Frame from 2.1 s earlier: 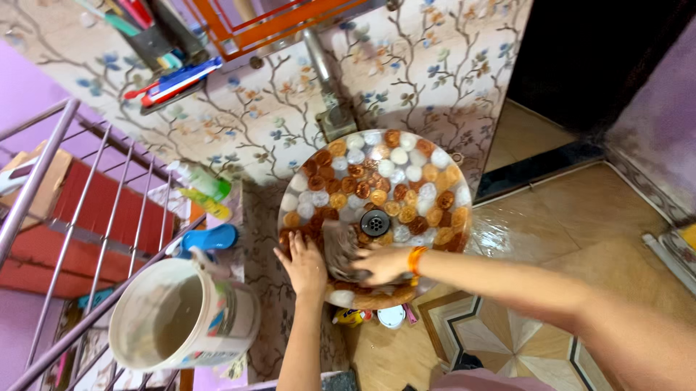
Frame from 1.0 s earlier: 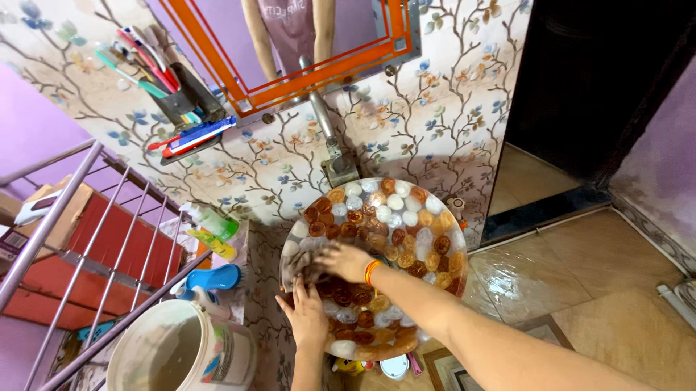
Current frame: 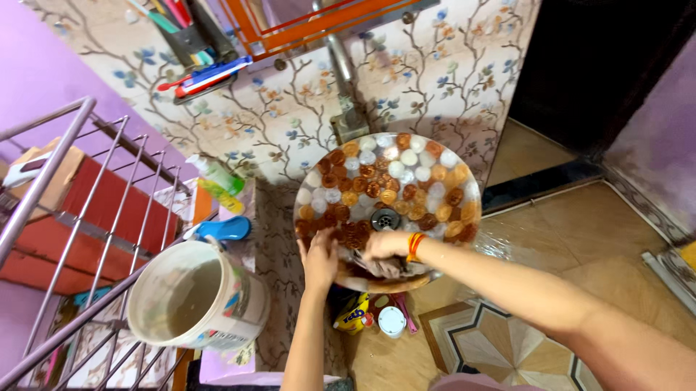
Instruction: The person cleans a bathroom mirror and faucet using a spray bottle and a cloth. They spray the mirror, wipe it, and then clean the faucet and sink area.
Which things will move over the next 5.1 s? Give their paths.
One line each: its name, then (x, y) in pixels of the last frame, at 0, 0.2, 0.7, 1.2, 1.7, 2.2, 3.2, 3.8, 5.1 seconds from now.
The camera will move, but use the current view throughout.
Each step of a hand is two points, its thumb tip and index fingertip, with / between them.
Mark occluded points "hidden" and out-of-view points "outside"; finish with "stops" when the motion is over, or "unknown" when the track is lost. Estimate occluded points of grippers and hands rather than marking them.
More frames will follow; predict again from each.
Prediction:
grey-brown rag: (381, 264) (350, 240) (176, 239) (212, 281) (208, 277) (204, 290) (214, 277) stops
left hand: (336, 240)/(331, 227) (293, 226)/(296, 213) (209, 273)/(130, 231) (220, 309)/(190, 281) (237, 286)/(226, 285) (197, 294)/(196, 288) outside outside (340, 385)/outside
right hand: (362, 260)/(369, 260) (323, 217)/(322, 223) (160, 215)/(155, 221) (196, 274)/(200, 256) (225, 276)/(229, 276) (191, 287)/(195, 283) outside outside (337, 380)/(325, 384)

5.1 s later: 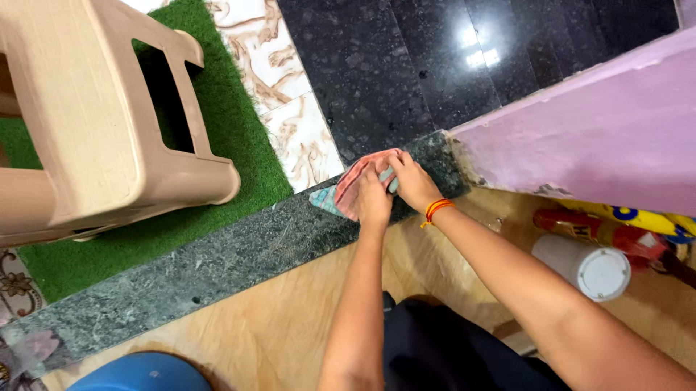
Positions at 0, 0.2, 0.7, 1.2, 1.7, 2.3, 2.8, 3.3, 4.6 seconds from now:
pink and teal striped cloth: (355, 186) (364, 182) (648, 226) hidden hidden hidden hidden hidden hidden

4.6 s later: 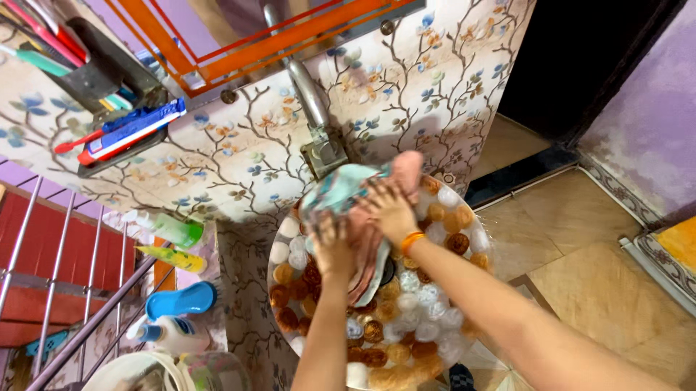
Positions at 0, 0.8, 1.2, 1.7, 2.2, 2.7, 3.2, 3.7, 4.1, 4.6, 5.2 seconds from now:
pink and teal striped cloth: (359, 212) (339, 214) (394, 230) (370, 317) (316, 323) (310, 316) (278, 112) (269, 71) (269, 51) (367, 127) (273, 64)
left hand: (351, 250)/(347, 217) (346, 237)/(322, 217) (417, 283)/(398, 254) (398, 382)/(378, 361) (312, 353)/(302, 333) (302, 347)/(294, 331) (288, 138)/(271, 114) (283, 88)/(269, 75) (282, 59)/(266, 54) (395, 200)/(365, 162) (306, 91)/(271, 75)
right hand: (367, 220)/(354, 196) (349, 225)/(327, 210) (409, 266)/(397, 236) (384, 369)/(369, 345) (326, 353)/(316, 332) (320, 335)/(311, 324) (318, 118)/(307, 101) (286, 71)/(273, 68) (294, 53)/(278, 45) (371, 77)/(376, 69) (281, 54)/(268, 51)

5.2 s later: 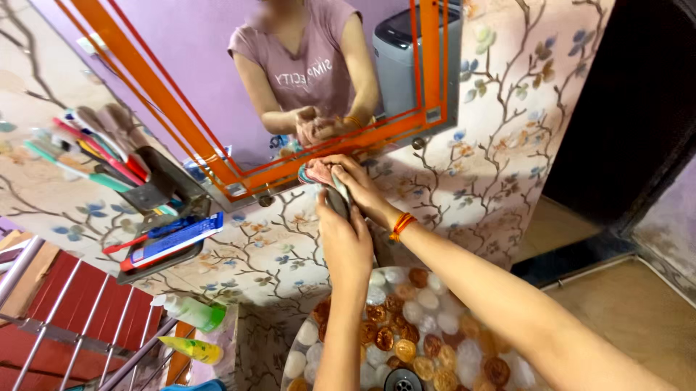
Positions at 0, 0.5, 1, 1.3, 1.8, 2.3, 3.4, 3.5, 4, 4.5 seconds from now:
pink and teal striped cloth: (324, 176) (330, 180) (343, 180) (334, 174) (335, 219) (329, 208) (334, 180) (333, 179) (334, 192) (337, 214)
left hand: (354, 208)/(323, 190) (354, 219)/(329, 187) (358, 213)/(330, 188) (364, 229)/(341, 219) (355, 252)/(354, 248) (351, 254)/(346, 242) (363, 235)/(348, 226) stops
right hand: (333, 169)/(321, 164) (337, 205)/(340, 174) (335, 209)/(345, 177) (344, 195)/(344, 165) (338, 250)/(326, 227) (323, 242)/(308, 215) (334, 205)/(346, 163) (336, 202)/(344, 162) (333, 202)/(343, 165) (339, 215)/(345, 183)

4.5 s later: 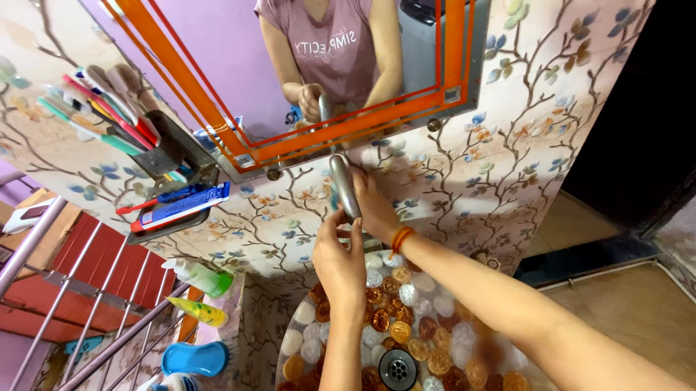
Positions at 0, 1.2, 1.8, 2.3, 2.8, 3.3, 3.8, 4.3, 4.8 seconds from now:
pink and teal striped cloth: (339, 195) (346, 166) (356, 197) (366, 243) (323, 371) outside outside outside (500, 389)
left hand: (357, 222)/(343, 212) (357, 232)/(346, 214) (359, 244)/(351, 225) (354, 261)/(347, 245) outside/(317, 339) outside outside outside (484, 387)/(483, 376)
right hand: (341, 197)/(350, 164) (341, 188)/(333, 166) (357, 231)/(343, 205) (361, 260)/(354, 230) (319, 383)/(316, 343) outside outside outside outside/(515, 390)

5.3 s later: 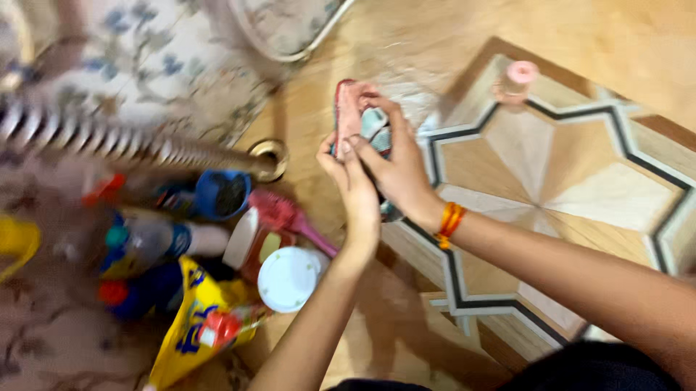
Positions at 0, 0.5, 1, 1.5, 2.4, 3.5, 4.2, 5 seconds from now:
pink and teal striped cloth: (362, 130) (306, 236) (278, 247) (274, 241) (268, 263) (261, 262) (205, 233) (292, 305)
spray bottle with white and orange trigger: (136, 192) (136, 192) (136, 192) (136, 192) hidden (199, 193) (104, 200) (179, 387)
left hand: (344, 144)/(337, 135) (292, 252)/(285, 240) (270, 263)/(257, 260) (193, 304)/(184, 300) (165, 172)/(158, 171) (158, 165)/(157, 163) (80, 179)/(58, 177) (167, 327)/(131, 331)
right hand: (357, 142)/(371, 101) (303, 245)/(295, 207) (273, 248)/(259, 221) (263, 232)/(253, 210) (261, 257)/(241, 240) (256, 258)/(232, 241) (197, 233)/(174, 207) (251, 345)/(257, 259)

